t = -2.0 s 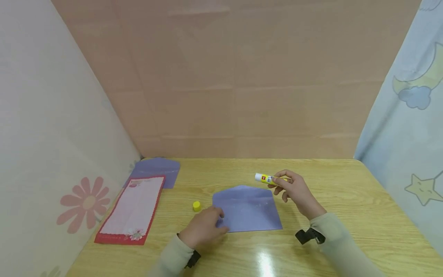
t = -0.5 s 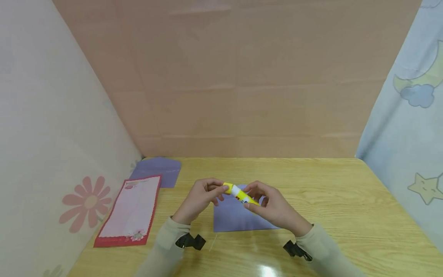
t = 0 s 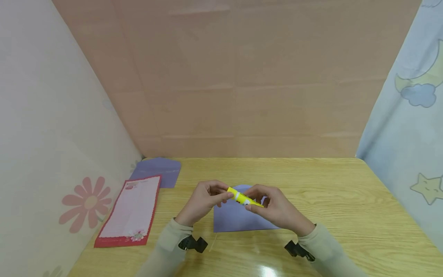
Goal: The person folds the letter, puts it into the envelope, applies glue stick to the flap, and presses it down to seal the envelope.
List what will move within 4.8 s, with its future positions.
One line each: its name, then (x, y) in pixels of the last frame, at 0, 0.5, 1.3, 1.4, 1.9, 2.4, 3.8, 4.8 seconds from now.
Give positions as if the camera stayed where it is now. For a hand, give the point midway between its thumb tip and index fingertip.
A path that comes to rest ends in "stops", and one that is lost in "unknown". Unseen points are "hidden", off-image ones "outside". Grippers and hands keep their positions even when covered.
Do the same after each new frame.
yellow glue stick: (247, 201) (244, 203) (279, 192) (284, 191) (297, 190) stops
yellow glue stick cap: (233, 192) (233, 196) (276, 180) (283, 179) (300, 183) stops
left hand: (235, 195) (237, 199) (229, 207) (229, 207) (229, 209) (229, 214) (233, 223) (241, 225)
right hand: (247, 205) (246, 208) (281, 193) (287, 191) (301, 192) (299, 210) (260, 218) (263, 218)

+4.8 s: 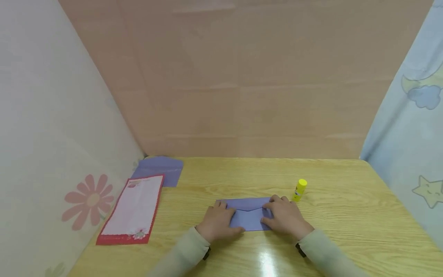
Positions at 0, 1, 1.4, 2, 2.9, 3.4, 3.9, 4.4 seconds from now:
purple envelope: (248, 215) (248, 213) (249, 214) (247, 213) (248, 213) (248, 213) (248, 213) (249, 203)
left hand: (243, 225) (234, 235) (232, 224) (242, 224) (248, 225) (236, 225) (244, 244) (246, 246)
right hand: (265, 218) (277, 216) (275, 214) (260, 218) (259, 218) (268, 217) (265, 227) (258, 226)

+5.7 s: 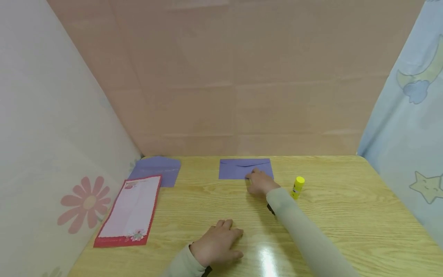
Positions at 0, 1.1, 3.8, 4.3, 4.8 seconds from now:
red-bordered letter paper: (131, 209) (131, 209) (136, 209) (144, 203) hidden
left hand: (246, 249) (239, 247) (116, 210) (121, 200) unknown
right hand: (251, 184) (258, 207) (265, 212) (266, 212) unknown

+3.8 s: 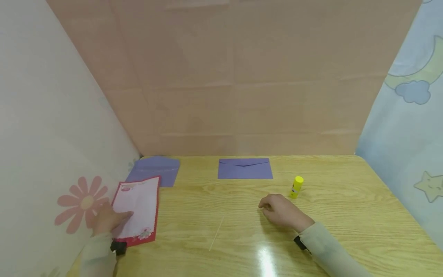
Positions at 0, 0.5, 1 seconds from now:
red-bordered letter paper: (135, 209) (144, 203) hidden
left hand: (115, 210) (120, 200) unknown

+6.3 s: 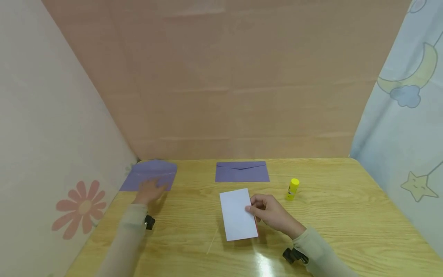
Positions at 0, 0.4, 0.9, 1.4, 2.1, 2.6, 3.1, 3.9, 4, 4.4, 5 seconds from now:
purple envelope: (150, 175) (151, 177) (148, 185) (158, 195) (183, 210) (203, 217) (220, 220) (229, 221) (229, 222) (236, 223) (240, 223)
red-bordered letter paper: (239, 214) (239, 215) (239, 216) (237, 216) (237, 216) (239, 214) (246, 214) (250, 200) (249, 197) (248, 188) (241, 200)
left hand: (165, 184) (166, 193) (168, 201) (180, 214) (207, 236) (230, 249) (242, 253) (215, 231) (215, 231) (221, 227) (225, 226)
right hand: (250, 213) (250, 214) (250, 215) (248, 216) (248, 215) (249, 213) (253, 207) (261, 195) (262, 193) (261, 187) (253, 194)

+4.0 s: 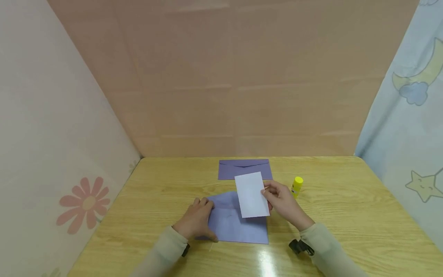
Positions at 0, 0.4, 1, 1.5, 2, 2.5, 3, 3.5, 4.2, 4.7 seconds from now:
yellow glue stick: (296, 189) (296, 189) (296, 189) (296, 189) (296, 189) (296, 189) (296, 189) (297, 186) (275, 198) (250, 221)
yellow glue stick cap: (298, 182) (298, 182) (298, 182) (298, 182) (298, 182) (298, 182) (298, 182) (298, 180) (272, 186) (241, 207)
purple envelope: (233, 219) (240, 220) (244, 220) (244, 217) (242, 213) (241, 215) (243, 212) stops
red-bordered letter paper: (252, 195) (251, 186) (244, 198) (239, 201) (233, 202) (232, 204) hidden hidden hidden hidden
left hand: (218, 228) (224, 225) (228, 224) (229, 224) (229, 223) (229, 224) (229, 226) (229, 224) (243, 209) (249, 211)
right hand: (265, 191) (265, 185) (256, 192) (249, 201) (245, 210) (245, 212) (267, 194) (300, 181) (274, 198) (244, 224)

